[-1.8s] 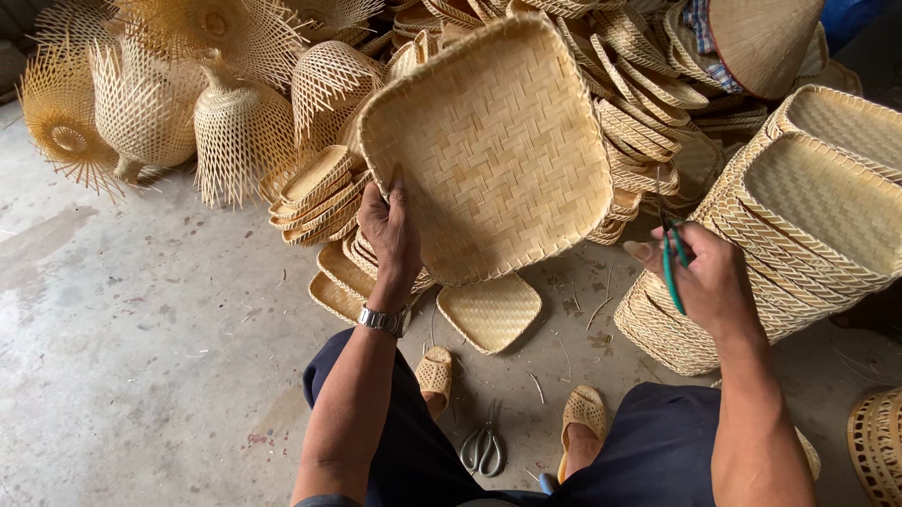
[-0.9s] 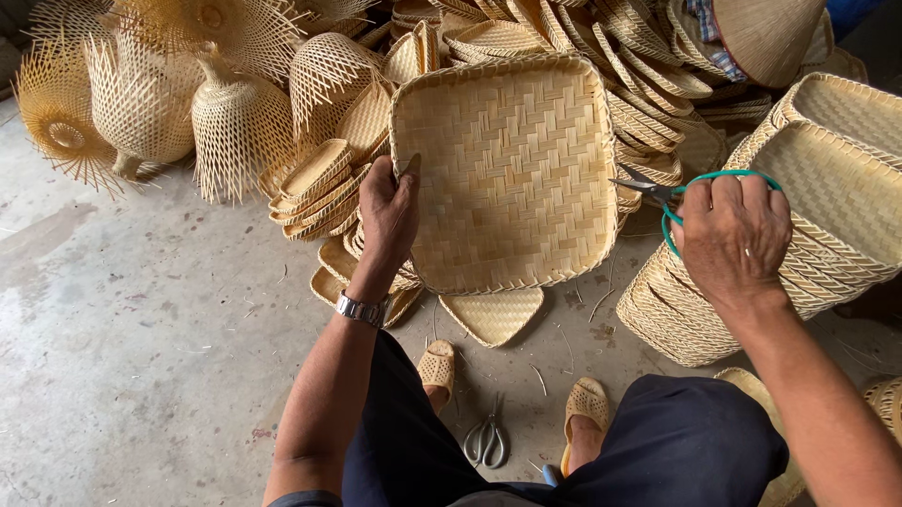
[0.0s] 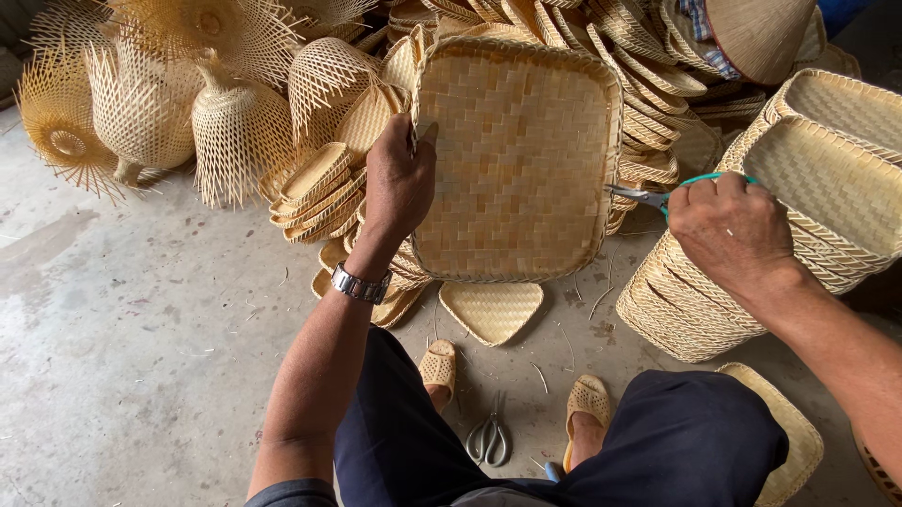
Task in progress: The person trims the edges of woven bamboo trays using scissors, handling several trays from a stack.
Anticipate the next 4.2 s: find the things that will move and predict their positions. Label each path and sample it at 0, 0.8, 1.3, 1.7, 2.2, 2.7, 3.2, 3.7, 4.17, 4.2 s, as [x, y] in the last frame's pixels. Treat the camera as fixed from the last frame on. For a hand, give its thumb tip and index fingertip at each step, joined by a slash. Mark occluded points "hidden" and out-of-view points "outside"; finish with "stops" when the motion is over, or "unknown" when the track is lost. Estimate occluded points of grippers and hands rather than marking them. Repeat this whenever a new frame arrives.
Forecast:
square woven bamboo tray: [516, 161] [534, 169] [538, 195] [546, 182] [578, 195] [569, 238] [580, 179] [594, 181] [607, 184] [605, 185]
green-handled scissors: [665, 200] [723, 167] [699, 202] [713, 200] [719, 212] [703, 208] [740, 232] [755, 238] [777, 235] [777, 235]
left hand: [432, 131]/[422, 143] [434, 175]/[439, 160] [440, 181]/[445, 171] [445, 189]/[447, 170] [469, 187]/[443, 154] [536, 141]/[550, 116] [449, 153]/[437, 123] [460, 165]/[454, 134] [469, 154]/[464, 128] [469, 153]/[464, 129]
right hand: [704, 204]/[710, 214] [681, 178]/[675, 173] [665, 220]/[653, 203] [662, 198]/[682, 190] [697, 200]/[713, 206] [686, 198]/[708, 195] [700, 236]/[704, 257] [717, 234]/[723, 266] [737, 236]/[738, 260] [736, 236]/[737, 261]

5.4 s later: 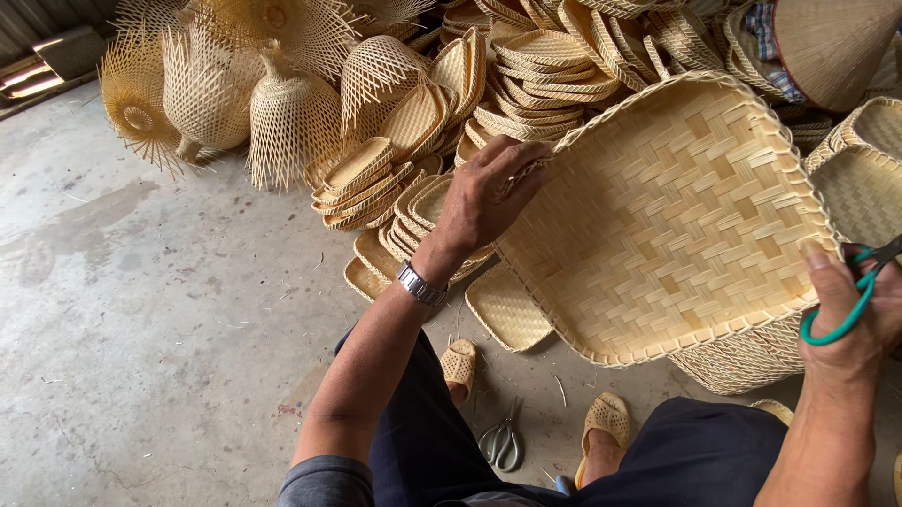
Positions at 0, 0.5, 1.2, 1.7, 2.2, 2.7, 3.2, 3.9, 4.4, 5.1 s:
square woven bamboo tray: [665, 221] [708, 218] [629, 100] [638, 104] [628, 105] [617, 112] [642, 108] [629, 163] [646, 188] [639, 172]
green-handled scissors: [870, 270] [891, 298] [623, 275] [595, 268] [606, 272] [585, 270] [582, 268] [852, 188] [835, 242] [813, 271]
left hand: [547, 176]/[547, 149] [534, 182]/[559, 153] [481, 125]/[490, 105] [496, 140]/[512, 130] [456, 146]/[482, 131] [465, 167]/[508, 137] [478, 170]/[507, 141] [466, 153]/[504, 144] [498, 218]/[537, 204] [488, 190]/[523, 181]
right hand: [813, 262]/[816, 262] [866, 222]/[849, 229] [595, 304]/[650, 288] [571, 295]/[625, 296] [575, 296]/[626, 287] [558, 299]/[613, 300] [559, 298]/[616, 299] [791, 204]/[804, 201] [784, 235]/[785, 243] [772, 249]/[777, 262]

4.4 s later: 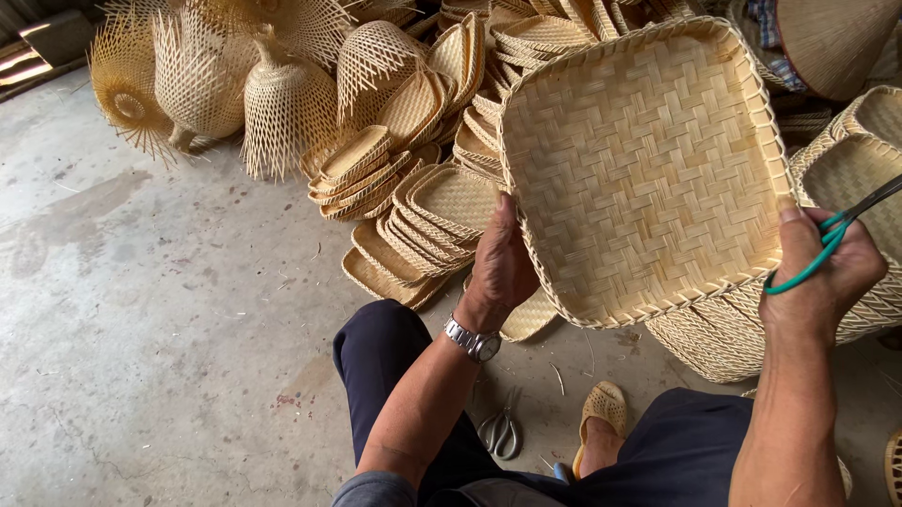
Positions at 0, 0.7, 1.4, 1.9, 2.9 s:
square woven bamboo tray: [647, 175] [640, 158] [670, 163] [720, 152] [646, 225]
green-handled scissors: [836, 228] [813, 257] [804, 272] [868, 265] [801, 272]
left hand: [498, 206]/[536, 192] [487, 178]/[522, 169] [508, 164]/[540, 162] [571, 189]/[560, 141] [587, 132]/[567, 115]
right hand: [784, 222]/[785, 229] [772, 236]/[777, 249] [784, 272]/[801, 299] [845, 266]/[849, 286] [774, 268]/[799, 296]

